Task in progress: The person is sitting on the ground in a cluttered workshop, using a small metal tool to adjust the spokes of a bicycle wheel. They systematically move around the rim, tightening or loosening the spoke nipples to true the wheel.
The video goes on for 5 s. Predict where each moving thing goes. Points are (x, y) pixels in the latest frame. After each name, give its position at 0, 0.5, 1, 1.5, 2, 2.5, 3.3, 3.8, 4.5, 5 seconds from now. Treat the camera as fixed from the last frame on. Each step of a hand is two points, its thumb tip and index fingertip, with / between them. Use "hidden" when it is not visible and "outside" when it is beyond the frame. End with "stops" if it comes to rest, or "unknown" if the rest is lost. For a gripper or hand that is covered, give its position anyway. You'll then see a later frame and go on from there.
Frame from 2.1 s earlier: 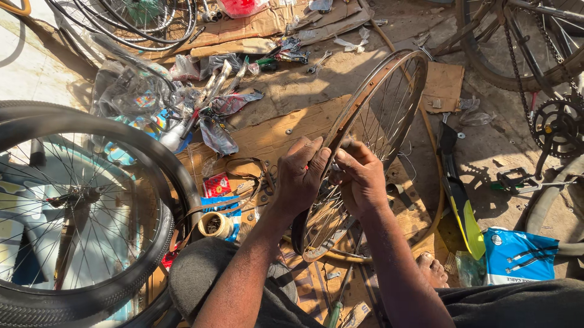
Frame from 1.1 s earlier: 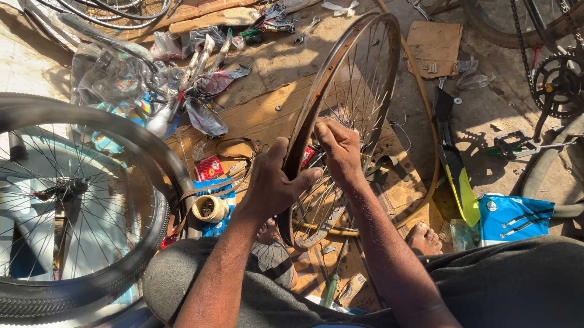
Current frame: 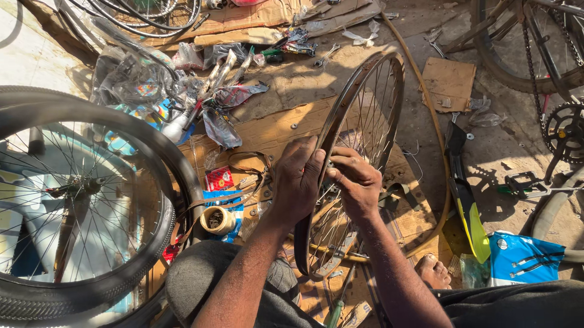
left hand: (319, 152)/(320, 139) (323, 156)/(323, 139) (325, 153)/(327, 138) (315, 148)/(318, 134) (316, 153)/(321, 139) (321, 156)/(325, 144) (326, 158)/(331, 145) (323, 157)/(326, 142) (310, 149)/(314, 143) (315, 156)/(318, 150)
right hand: (328, 174)/(328, 160) (329, 153)/(318, 156) (323, 158)/(331, 153) (325, 169)/(331, 147) (311, 164)/(320, 153) (323, 165)/(333, 161) (316, 173)/(316, 167) (320, 163)/(332, 163) (335, 161)/(325, 154) (316, 175)/(326, 157)

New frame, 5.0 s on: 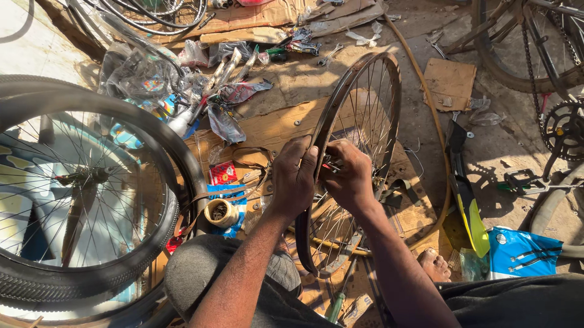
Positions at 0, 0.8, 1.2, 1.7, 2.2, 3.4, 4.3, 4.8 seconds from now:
rusty spoked bicycle wheel without tire: (349, 162) (337, 170) (344, 169) (346, 167) (351, 167) (360, 165) stops
small metal spoke wrench: (328, 161) (338, 149) (326, 153) (326, 155) (325, 163) hidden (331, 156) (335, 154)
left hand: (314, 147)/(317, 142) (303, 131)/(307, 136) (311, 137)/(311, 141) (314, 140)/(320, 132) (318, 142)/(323, 130) (327, 144)/(333, 128) (322, 139)/(326, 125) (324, 139)/(326, 127)
right hand: (316, 167)/(325, 150) (329, 158)/(337, 152) (326, 159)/(325, 149) (330, 163)/(325, 151) (325, 141)/(323, 153) (332, 143)/(324, 149) (336, 155)/(329, 146) (324, 157)/(340, 151)

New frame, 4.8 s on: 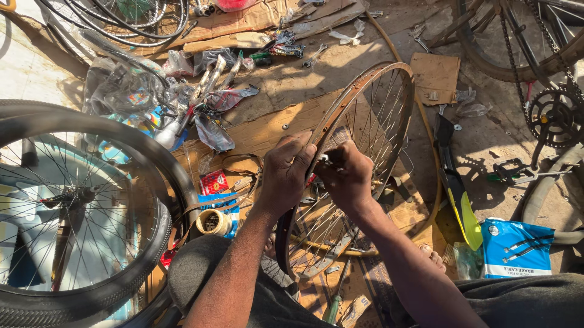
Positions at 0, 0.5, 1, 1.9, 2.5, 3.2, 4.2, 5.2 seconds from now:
rusty spoked bicycle wheel without tire: (347, 170) (343, 171) (347, 173) (349, 174) (346, 175) (341, 190) (341, 164) (344, 163)
small metal spoke wrench: (325, 159) (318, 159) (321, 169) (327, 154) (342, 142) (336, 154) (322, 158) hidden
left hand: (313, 146)/(315, 133) (306, 145)/(311, 133) (311, 151)/(314, 135) (312, 142)/(314, 134) (314, 147)/(321, 143) (320, 164)/(324, 136) (304, 144)/(309, 128) (311, 148)/(311, 130)
right hand: (314, 163)/(330, 156) (320, 161)/(316, 147) (315, 152)/(310, 157) (317, 158)/(326, 147) (345, 150)/(347, 141) (333, 159)/(331, 149) (321, 166)/(320, 154) (324, 162)/(320, 142)

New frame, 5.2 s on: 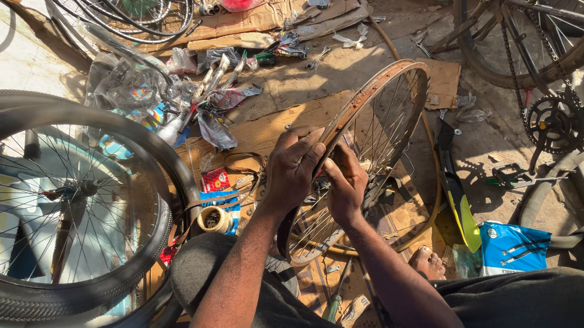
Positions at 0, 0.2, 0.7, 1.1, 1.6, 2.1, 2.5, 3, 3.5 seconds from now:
small metal spoke wrench: hidden hidden hidden (350, 150) (340, 151) (337, 153) (335, 155) (331, 158) (330, 163)
left hand: (321, 146)/(321, 129) (324, 147)/(325, 131) (323, 145)/(327, 135) (329, 152)/(335, 127) (325, 147)/(325, 131) (328, 150)/(328, 138) (334, 153)/(334, 139) (320, 145)/(319, 133) (326, 149)/(327, 138)
right hand: (333, 161)/(329, 142) (333, 157)/(326, 139) (323, 164)/(336, 141) (353, 151)/(344, 142) (340, 152)/(331, 143) (328, 168)/(330, 144) (332, 153)/(344, 163) (328, 165)/(331, 152) (330, 168)/(331, 157)

